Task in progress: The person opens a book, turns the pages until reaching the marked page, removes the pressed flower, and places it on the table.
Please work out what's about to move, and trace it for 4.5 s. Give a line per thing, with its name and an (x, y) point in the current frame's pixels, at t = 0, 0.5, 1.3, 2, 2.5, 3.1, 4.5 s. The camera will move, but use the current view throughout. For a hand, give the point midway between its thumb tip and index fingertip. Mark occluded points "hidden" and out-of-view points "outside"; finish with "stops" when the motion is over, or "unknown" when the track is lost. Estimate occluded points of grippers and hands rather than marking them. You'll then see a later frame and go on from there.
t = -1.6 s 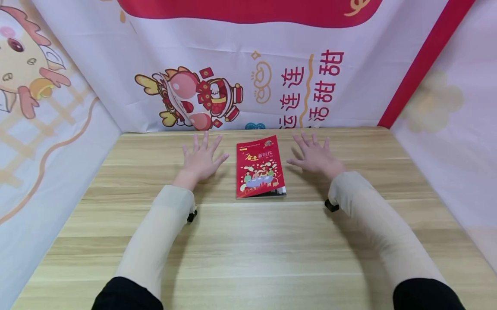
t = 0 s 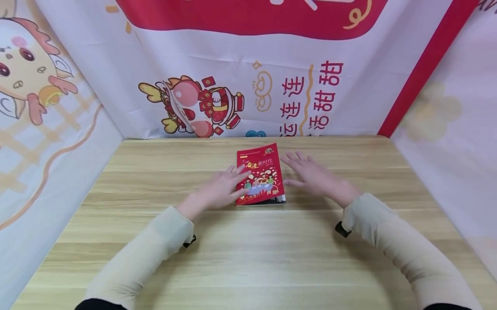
left hand: (246, 182) (252, 193) (253, 198) (251, 199) (252, 199) (259, 197) (252, 168)
right hand: (278, 169) (268, 186) (268, 197) (270, 198) (269, 195) (269, 189) (268, 195)

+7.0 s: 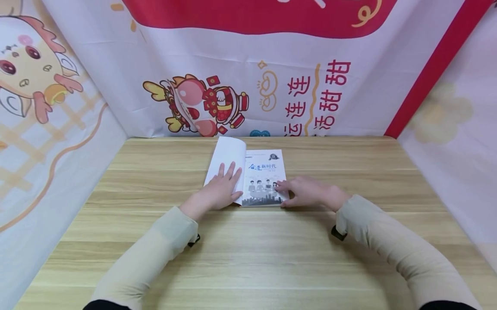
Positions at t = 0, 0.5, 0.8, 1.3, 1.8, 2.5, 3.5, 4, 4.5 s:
right hand: (273, 197) (276, 195) (276, 192) (275, 186) (267, 174) (252, 181) (241, 188) (254, 192) (265, 198)

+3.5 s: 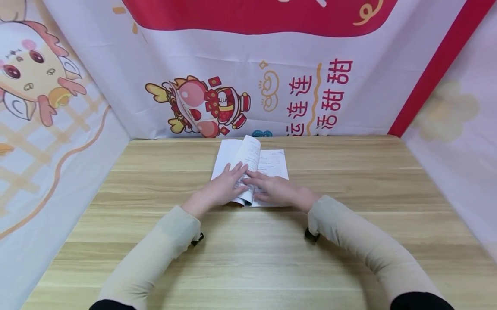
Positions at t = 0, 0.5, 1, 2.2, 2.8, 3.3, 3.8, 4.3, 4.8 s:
left hand: (245, 176) (244, 178) (242, 177) (239, 178) (238, 179) (238, 179) (238, 178) (239, 177) (235, 166)
right hand: (243, 188) (257, 192) (268, 198) (270, 198) (271, 196) (272, 190) (267, 172) (266, 161) (247, 170)

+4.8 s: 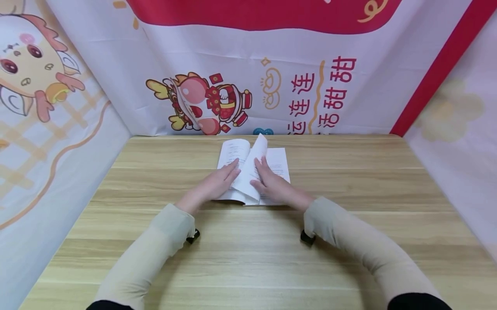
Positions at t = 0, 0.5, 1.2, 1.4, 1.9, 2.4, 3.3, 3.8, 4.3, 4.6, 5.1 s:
left hand: (236, 164) (239, 171) (239, 171) (241, 171) (240, 174) (240, 176) (243, 180) unknown
right hand: (249, 169) (239, 174) (246, 180) (253, 185) (262, 193) (269, 195) (275, 196) (277, 193) (274, 187) (267, 175) (265, 172)

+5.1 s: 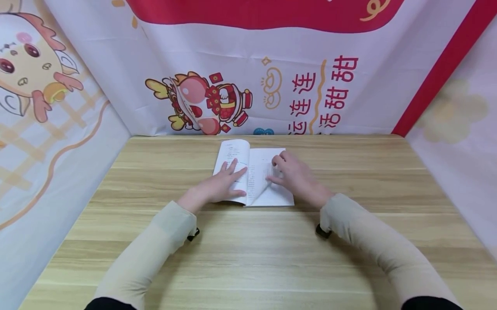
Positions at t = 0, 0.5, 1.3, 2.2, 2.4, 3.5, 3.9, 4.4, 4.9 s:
right hand: (265, 173) (257, 179) (243, 185) (240, 186) (244, 186) (270, 196) unknown

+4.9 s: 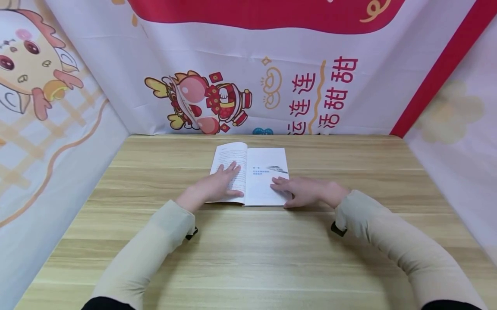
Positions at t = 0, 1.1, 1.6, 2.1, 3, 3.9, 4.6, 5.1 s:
right hand: (272, 195) (274, 192) (273, 187) (265, 163) (254, 167) (238, 169) (242, 182) (255, 191)

